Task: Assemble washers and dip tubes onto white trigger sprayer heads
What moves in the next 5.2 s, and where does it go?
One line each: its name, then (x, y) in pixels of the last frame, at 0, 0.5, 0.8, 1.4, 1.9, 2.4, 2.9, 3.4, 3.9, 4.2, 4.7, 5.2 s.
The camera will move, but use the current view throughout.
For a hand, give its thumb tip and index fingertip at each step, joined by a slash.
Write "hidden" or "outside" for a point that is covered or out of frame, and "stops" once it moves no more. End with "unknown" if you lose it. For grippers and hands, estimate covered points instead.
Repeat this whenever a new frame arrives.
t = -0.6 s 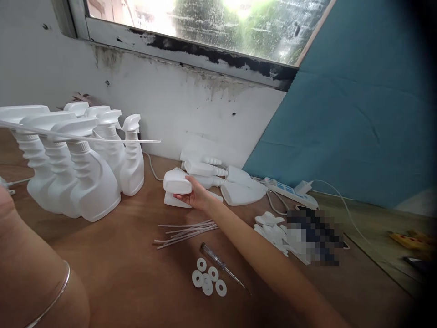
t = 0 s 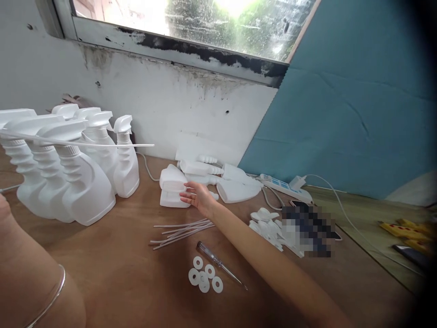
white trigger sprayer head: hidden hidden (209, 209) (217, 241) (221, 237) (223, 244) (223, 246) (222, 246) (223, 248) (223, 248) stops
single white dip tube: hidden hidden (150, 223) (158, 249) (159, 246) (159, 249) (160, 251) (160, 251) (161, 250) stops
right hand: (185, 184)/(188, 184) (215, 237)/(215, 228) (218, 246)/(218, 225) (219, 245)/(212, 234) (224, 234)/(216, 236) (219, 261)/(215, 243) (214, 266)/(214, 248) (214, 267)/(215, 250) (215, 267)/(215, 252) (216, 268)/(215, 252) (217, 266)/(215, 250) (217, 266)/(215, 242)

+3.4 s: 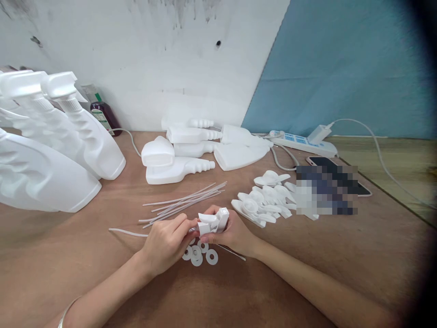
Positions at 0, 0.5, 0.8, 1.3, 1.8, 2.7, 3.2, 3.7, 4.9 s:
left hand: (194, 230)/(196, 226) (193, 229)/(192, 232) (192, 229)/(194, 232) (190, 230)/(198, 228) (196, 233)/(201, 221) (191, 233)/(202, 223) (193, 229)/(201, 218) (193, 228)/(198, 219) (193, 228)/(197, 228)

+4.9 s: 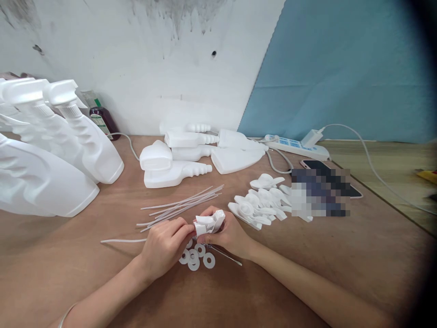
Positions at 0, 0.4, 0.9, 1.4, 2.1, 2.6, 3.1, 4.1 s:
single white dip tube: (137, 241) (137, 241) (137, 240) (139, 236) (141, 233) (141, 232) (142, 233) (138, 237)
left hand: (191, 231)/(195, 231) (186, 231)/(196, 232) (190, 235)/(198, 234) (194, 237)/(197, 235) (189, 237)/(195, 241) (188, 240)/(195, 243) (187, 241)/(195, 244) (189, 230)/(188, 234)

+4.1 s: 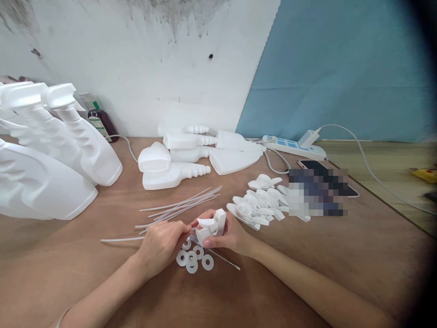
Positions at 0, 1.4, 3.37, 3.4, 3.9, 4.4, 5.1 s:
bunch of white dip tubes: (180, 207) (182, 205) (171, 216) (171, 216) (171, 216) (169, 217) (166, 213)
left hand: (187, 231)/(186, 235) (181, 206)/(179, 200) (163, 218)/(164, 220) (162, 218)/(164, 220) (159, 220)/(167, 216) (157, 219)/(163, 220) (161, 216)/(163, 216)
right hand: (204, 247)/(197, 227) (198, 236)/(200, 224) stops

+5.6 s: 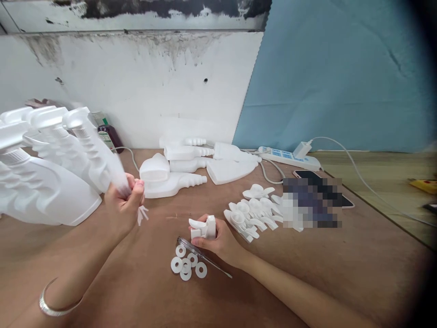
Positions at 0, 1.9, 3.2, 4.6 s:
white trigger sprayer head: (203, 228) (203, 227) (203, 227) (168, 219)
bunch of white dip tubes: hidden hidden (155, 223) (144, 226)
clear-handled screwdriver: (201, 254) (201, 254) (201, 254) (193, 249)
right hand: (192, 241)/(195, 231) (192, 241)/(196, 232) (191, 242)/(195, 232) (188, 252)/(186, 235)

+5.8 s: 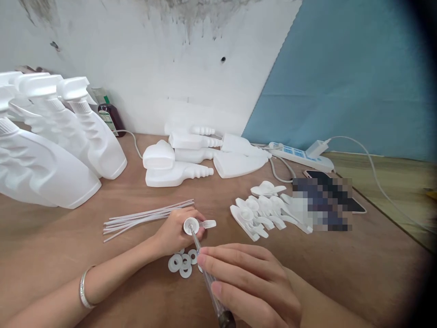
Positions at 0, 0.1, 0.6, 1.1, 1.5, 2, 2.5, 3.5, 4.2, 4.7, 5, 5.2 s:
white trigger sprayer head: (195, 225) (194, 225) (194, 228) (193, 229) (193, 229) (193, 233) (195, 233) (197, 246) (197, 246) (195, 241) stops
clear-handled screwdriver: (208, 278) (202, 271) (205, 267) (216, 275) (219, 249) (221, 248) (220, 211) (217, 219) (213, 216) (216, 211) stops
left hand: (204, 228)/(207, 227) (204, 228)/(206, 227) (201, 228)/(206, 225) (205, 231)/(203, 229) (202, 234)/(199, 234) (200, 238)/(199, 236) (201, 235)/(199, 237) (203, 246)/(199, 242) (201, 247)/(200, 244) (205, 247)/(201, 243) stops
right hand: (231, 300)/(213, 304) (217, 302)/(206, 312) (206, 280)/(194, 280) (202, 281)/(190, 285) (211, 247)/(197, 258) (213, 238)/(201, 259) (221, 211)/(224, 203) (220, 218)/(221, 212) (215, 206)/(221, 204) (220, 201)/(226, 199) stops

